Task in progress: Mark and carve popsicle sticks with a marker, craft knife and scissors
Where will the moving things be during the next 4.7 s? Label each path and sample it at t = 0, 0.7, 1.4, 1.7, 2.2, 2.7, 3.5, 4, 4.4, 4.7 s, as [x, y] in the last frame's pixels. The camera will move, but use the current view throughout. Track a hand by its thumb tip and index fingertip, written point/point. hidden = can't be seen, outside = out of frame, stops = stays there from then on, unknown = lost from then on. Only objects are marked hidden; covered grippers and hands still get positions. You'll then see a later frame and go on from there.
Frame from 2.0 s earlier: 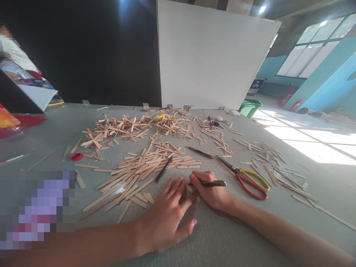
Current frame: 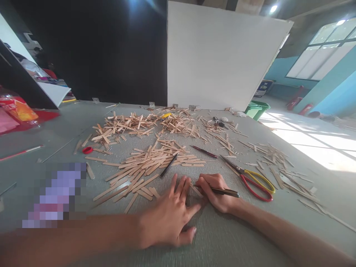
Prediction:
metal craft knife: [219, 191] [220, 187] [221, 181] [223, 180] [222, 185] [218, 184] [216, 183] [215, 181] [210, 165] [207, 164]
black marker pen: [169, 165] [169, 165] [169, 165] [169, 165] [169, 165] [169, 165] [169, 165] [169, 165] [173, 159] [173, 157]
wooden popsicle stick: [196, 191] [193, 180] [200, 184] [195, 183] [196, 183] [192, 180] [192, 179] [190, 179] [187, 187] [187, 187]
left hand: [198, 233]/[200, 203] [194, 225]/[193, 191] [188, 223]/[200, 202] [193, 227]/[202, 203] [188, 221]/[198, 201] [189, 218]/[198, 193] [192, 221]/[203, 188] [189, 209]/[195, 196] [176, 181]/[182, 184] [165, 164]/[171, 165]
right hand: [199, 178]/[205, 193] [200, 171]/[201, 183] [205, 164]/[204, 176] [208, 163]/[204, 176] [199, 171]/[204, 179] [196, 174]/[201, 182] [195, 174]/[204, 184] [201, 169]/[199, 171] [209, 171]/[216, 146] [213, 169]/[215, 146]

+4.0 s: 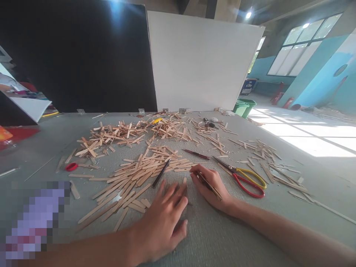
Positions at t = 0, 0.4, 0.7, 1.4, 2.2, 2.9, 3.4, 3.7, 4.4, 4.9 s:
metal craft knife: [208, 185] [204, 168] [200, 168] [194, 166] stops
black marker pen: [161, 173] [165, 167] [166, 165] [197, 185] [211, 189] [208, 185] stops
wooden popsicle stick: [184, 185] [181, 194] [181, 194] [182, 194] [183, 196] stops
left hand: [184, 218]/[190, 203] [169, 190]/[176, 192] [157, 172]/[164, 173] [173, 194]/[174, 197] [188, 220]/[186, 202] [186, 221]/[185, 204] stops
right hand: [194, 175]/[191, 176] [203, 175]/[206, 148] [206, 172]/[206, 148] [197, 172]/[194, 172] [185, 194]/[193, 194] [185, 189]/[196, 196] stops

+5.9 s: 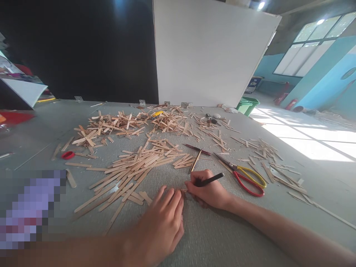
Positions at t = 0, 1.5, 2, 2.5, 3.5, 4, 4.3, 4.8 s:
black marker pen: [208, 180] [198, 166] [190, 154] [186, 160] [171, 169] stops
wooden popsicle stick: [185, 191] [190, 192] [188, 194] [187, 193] [188, 198] stops
left hand: [183, 215]/[183, 200] [180, 208]/[184, 195] [167, 188]/[176, 186] [173, 198]/[173, 200] [176, 198]/[183, 198] [176, 196]/[182, 192] stops
right hand: [185, 184]/[196, 192] [190, 168]/[190, 166] [190, 166]/[188, 165] [195, 166]/[192, 162] [194, 171]/[190, 167] [192, 167]/[191, 175] [200, 166]/[197, 151] [204, 164]/[193, 153]

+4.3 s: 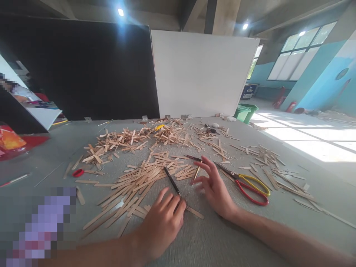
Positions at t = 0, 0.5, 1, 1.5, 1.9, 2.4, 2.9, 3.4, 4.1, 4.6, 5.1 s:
metal craft knife: [196, 174] [196, 174] [196, 174] [198, 178] [200, 177] [197, 171] [199, 180] [199, 187] [203, 190] stops
wooden popsicle stick: [192, 211] [192, 211] [193, 212] [193, 206] [193, 204] [191, 198] [190, 201] stops
left hand: [180, 209]/[186, 205] [179, 208]/[186, 206] [182, 211]/[187, 208] [183, 212]/[189, 205] [183, 211]/[189, 203] [183, 208]/[187, 197] [180, 207]/[187, 194] [181, 208]/[187, 203] [182, 208]/[187, 198] stops
right hand: [200, 176]/[198, 162] [205, 174]/[194, 164] [213, 172]/[196, 168] [212, 171]/[202, 172] [213, 169]/[206, 173] [200, 166]/[200, 178] [190, 184]/[192, 190] [187, 190]/[194, 195] [188, 188]/[199, 198] [187, 192]/[196, 199] [188, 189]/[200, 199]

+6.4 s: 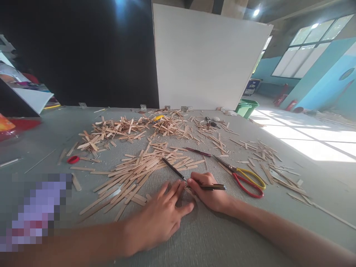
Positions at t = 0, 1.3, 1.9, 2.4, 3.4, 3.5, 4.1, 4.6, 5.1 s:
metal craft knife: [209, 187] [210, 192] [212, 199] [213, 199] [218, 190] [219, 188] [219, 182] [211, 184] [210, 183]
left hand: [181, 216]/[192, 206] [181, 213]/[184, 198] [182, 212]/[183, 196] [181, 212]/[183, 196] [182, 213]/[183, 200] [183, 213]/[183, 204] [167, 194]/[189, 199] [177, 197]/[194, 192] [180, 200]/[191, 194]
right hand: [187, 179]/[198, 190] [188, 183]/[199, 192] [189, 187]/[202, 195] [190, 187]/[202, 196] [198, 174]/[199, 190] [198, 172]/[199, 188] [202, 167]/[200, 182] [192, 174]/[200, 186] [191, 175]/[200, 186]

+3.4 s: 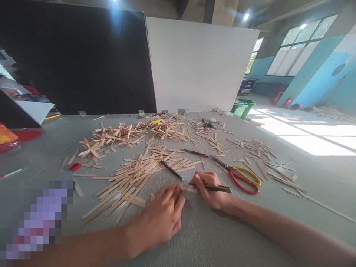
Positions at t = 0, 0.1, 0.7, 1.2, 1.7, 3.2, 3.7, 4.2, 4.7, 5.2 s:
metal craft knife: [214, 188] [214, 186] [214, 180] [208, 183] [207, 182] [207, 182] [206, 182] [208, 185] [209, 188] [211, 184]
left hand: [181, 213]/[182, 200] [182, 212]/[182, 204] [166, 195]/[187, 199] [176, 198]/[192, 192] [178, 200]/[189, 193] [175, 199]/[186, 191] [180, 200]/[189, 184] [180, 201]/[188, 184] stops
right hand: [194, 174]/[196, 190] [195, 172]/[197, 187] [198, 167]/[197, 182] [189, 175]/[198, 185] [188, 176]/[198, 185] [189, 175]/[198, 185] [188, 175]/[199, 186] [189, 177]/[199, 188] [189, 179]/[201, 189] [192, 174]/[198, 187]

